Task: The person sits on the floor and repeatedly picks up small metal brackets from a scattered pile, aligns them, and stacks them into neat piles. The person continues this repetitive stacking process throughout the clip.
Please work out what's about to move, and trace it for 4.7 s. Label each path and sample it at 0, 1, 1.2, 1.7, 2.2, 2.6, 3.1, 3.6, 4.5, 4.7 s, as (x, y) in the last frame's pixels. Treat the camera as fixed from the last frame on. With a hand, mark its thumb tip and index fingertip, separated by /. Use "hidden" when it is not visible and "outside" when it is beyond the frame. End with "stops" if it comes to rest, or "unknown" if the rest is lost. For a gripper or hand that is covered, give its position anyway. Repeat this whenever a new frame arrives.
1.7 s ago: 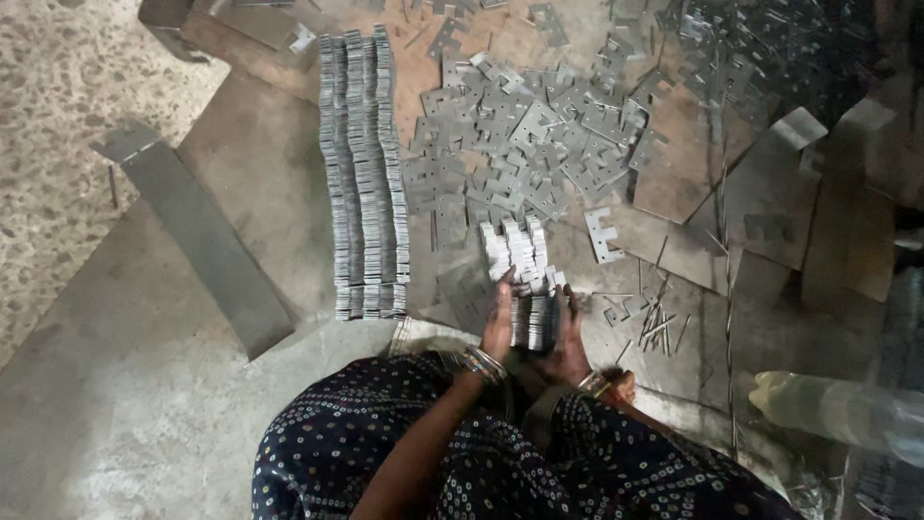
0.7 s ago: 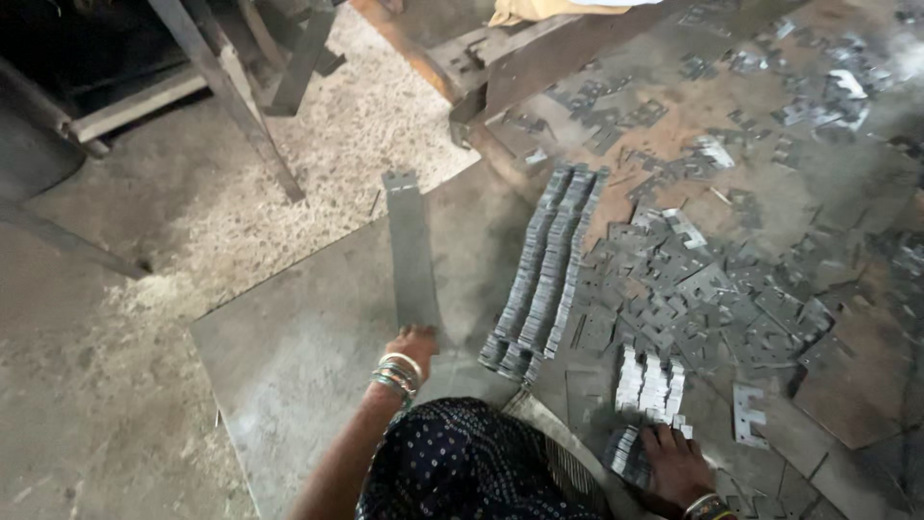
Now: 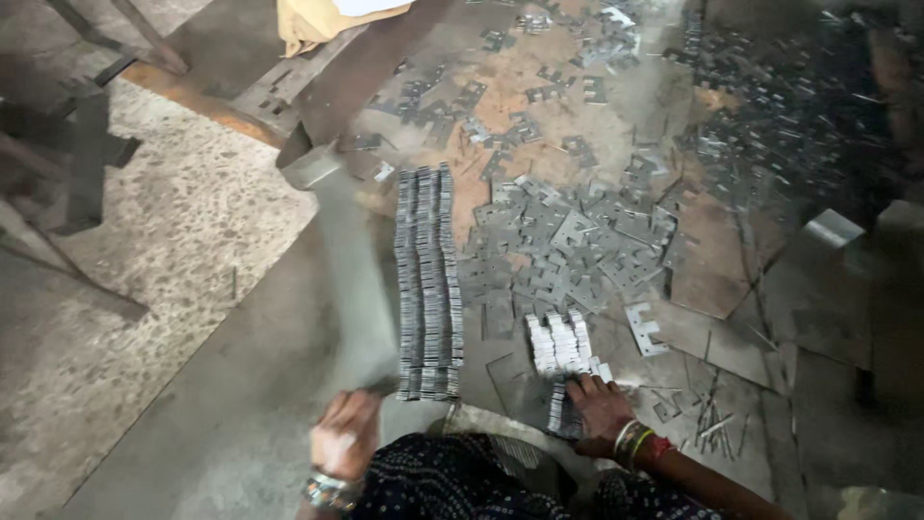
long flat metal strip: (354, 274) (425, 275) (425, 275) (425, 275) (425, 275) (420, 299) (418, 290) (440, 294) stops
stack of E-shaped metal brackets: (566, 409) (564, 404) (554, 406) (457, 302) (420, 307) (410, 259) (410, 194) (430, 185) stops
stack of shiny E-shaped metal brackets: (560, 344) (560, 344) (560, 344) (560, 344) (560, 344) (560, 344) (560, 344) (540, 359) (478, 274) (421, 216)
left hand: (370, 403)/(376, 401) (539, 414)/(561, 439) (537, 410)/(569, 401) (417, 343)/(404, 330) (394, 290)/(409, 279) (458, 410)/(439, 404) (457, 404)/(437, 396) (540, 449)/(546, 408) (475, 339)/(423, 293) (441, 274)/(375, 226)
right hand: (577, 448)/(571, 384) (583, 439)/(577, 378) (569, 436)/(567, 380) (478, 341)/(470, 273) (434, 340)/(422, 274) (428, 294)/(422, 234) (431, 227)/(439, 170) (567, 410)/(535, 326) (502, 302)/(502, 275) (447, 238)/(426, 209)

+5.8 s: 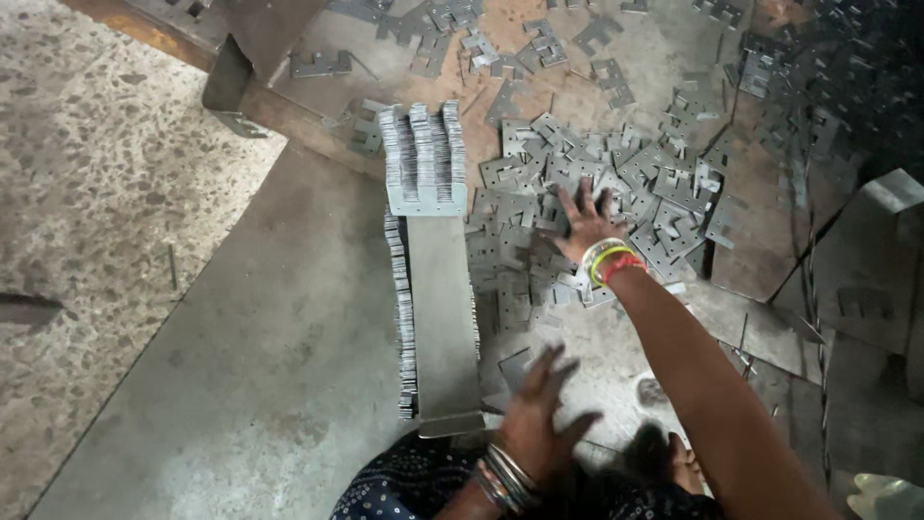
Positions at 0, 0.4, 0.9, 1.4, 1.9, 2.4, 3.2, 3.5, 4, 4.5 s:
bunch of grey E-shaped metal brackets: hidden (531, 385) (528, 392) (530, 389) (547, 370) (543, 379) (575, 393) (537, 382) (522, 374) (524, 379)
left hand: (595, 414)/(570, 357) (547, 423)/(531, 370) (553, 428)/(547, 379) (536, 407)/(538, 385) (570, 393)/(524, 351) (560, 401)/(540, 380) (584, 393)/(584, 388) (540, 369)/(539, 361) (511, 352)/(523, 344) (507, 350)/(503, 341)
right hand: (543, 237)/(559, 186) (571, 287)/(590, 240) (500, 304)/(487, 262) (575, 344)/(564, 304) (678, 295)/(685, 271) (651, 317)/(641, 269) (589, 374)/(575, 351) (559, 301)/(571, 277) (551, 310)/(560, 293) (535, 328)/(537, 322)

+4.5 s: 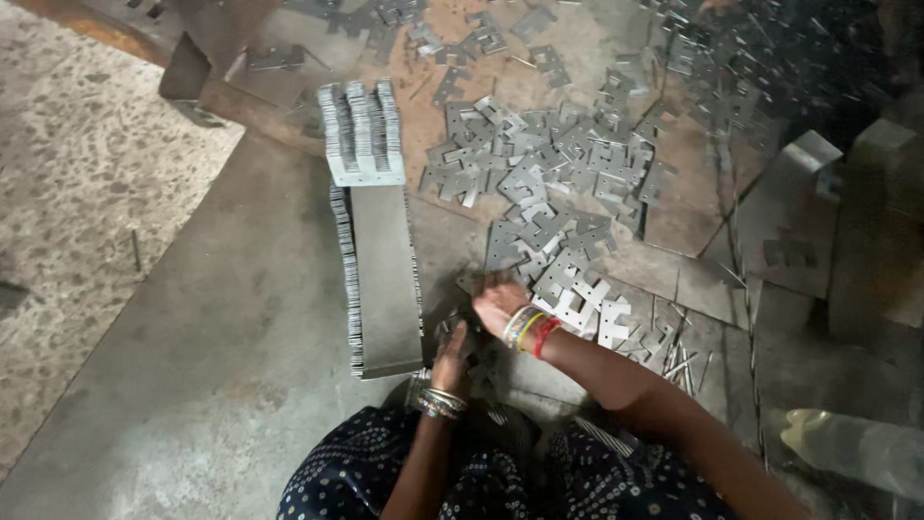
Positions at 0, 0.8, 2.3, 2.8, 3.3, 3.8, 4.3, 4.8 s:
bunch of grey E-shaped metal brackets: (474, 354) (499, 355) (503, 348) stops
left hand: (455, 325)/(455, 319) (498, 320)/(496, 312) (500, 321)/(502, 314) (499, 331)/(503, 316) (492, 323)/(511, 332) (497, 333)/(493, 321) (493, 327)/(490, 319) (500, 331)/(508, 328)
right hand: (484, 306)/(486, 299) (571, 299)/(570, 276) (608, 316)/(603, 308) (599, 362)/(612, 356) (579, 270)/(554, 238) (550, 285)/(544, 267) (573, 257)/(587, 250) (617, 273)/(584, 242)

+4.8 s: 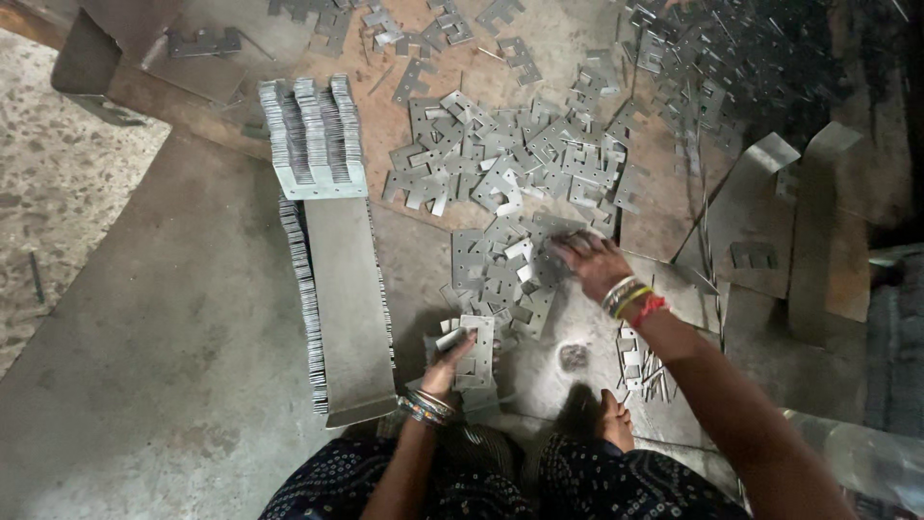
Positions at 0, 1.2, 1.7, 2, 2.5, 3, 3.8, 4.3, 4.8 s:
left hand: (468, 338)/(476, 333) (423, 325)/(467, 325) (423, 323)/(462, 323) (448, 340)/(461, 332) (449, 345)/(458, 335) (459, 348)/(465, 339) (451, 340)/(457, 331) (444, 334)/(459, 327) (458, 344)/(458, 331)
right hand: (583, 271)/(549, 240) (518, 299)/(493, 276) (496, 313)/(481, 300) (471, 271)/(445, 258) (495, 284)/(492, 258) (548, 265)/(522, 241) (521, 299)/(548, 272) (513, 333)/(507, 318) (528, 284)/(523, 271)

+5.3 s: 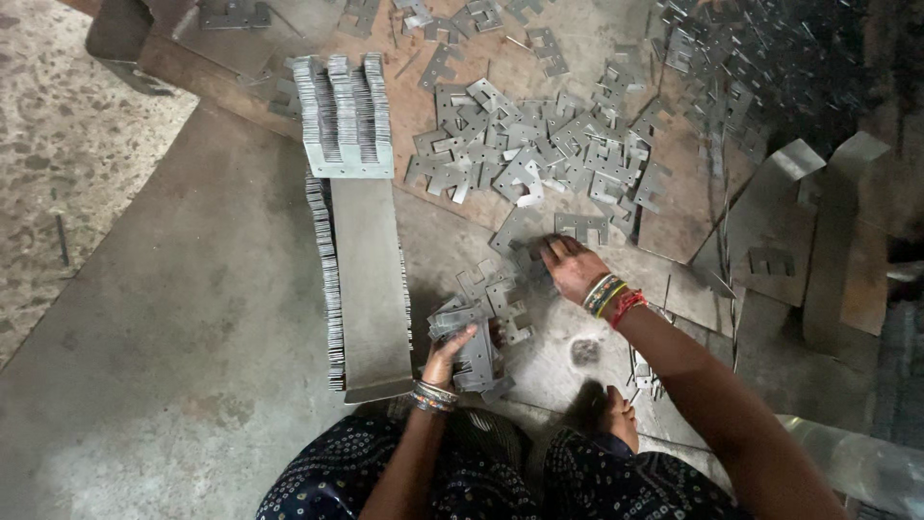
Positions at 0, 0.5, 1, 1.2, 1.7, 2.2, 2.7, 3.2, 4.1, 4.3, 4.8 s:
E-shaped metal bracket: (582, 227) (582, 227) (582, 227) (582, 227) (582, 227) (581, 233) (557, 266) (512, 320) hidden hidden hidden
right hand: (556, 274)/(546, 245) (528, 289)/(555, 285) (539, 299)/(554, 292) (535, 294)/(540, 287) (541, 294)/(547, 287) (587, 256)/(578, 219) (572, 277)/(562, 262) (529, 306)/(533, 290) (524, 328)/(510, 294) (475, 344)/(443, 307) (566, 308)/(570, 281)

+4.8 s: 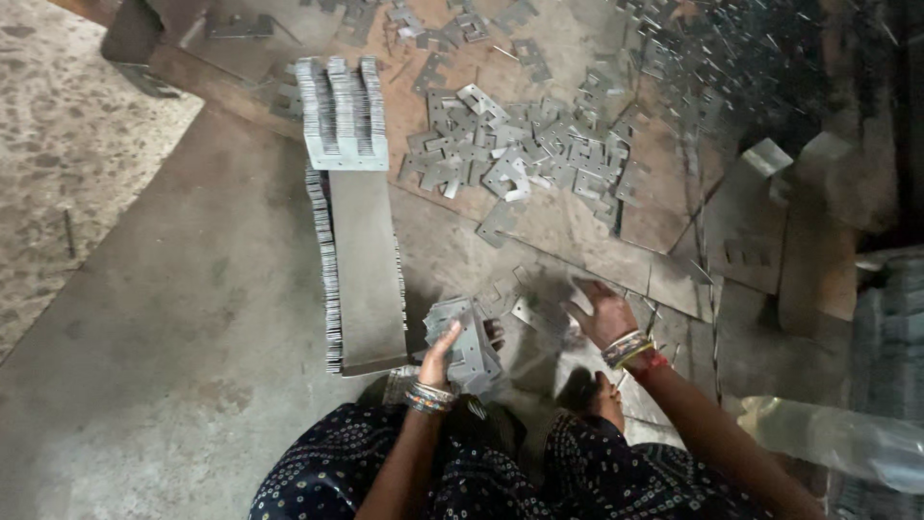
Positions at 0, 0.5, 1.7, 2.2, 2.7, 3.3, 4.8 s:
bunch of grey E-shaped metal brackets: (465, 344) (469, 349) (472, 340) (543, 324) (506, 321) (496, 323) (490, 318)
left hand: (455, 329)/(481, 325) (460, 327)/(475, 325) (466, 331)/(485, 329) (517, 340)/(521, 316) (497, 288)/(475, 295) (456, 287)/(458, 303) (479, 355)/(458, 337)
right hand: (561, 307)/(564, 280) (548, 317)/(537, 301) (492, 338)/(468, 310) (533, 337)/(553, 279) (515, 345)/(525, 291) (515, 347)/(514, 294) (500, 341)/(502, 301)

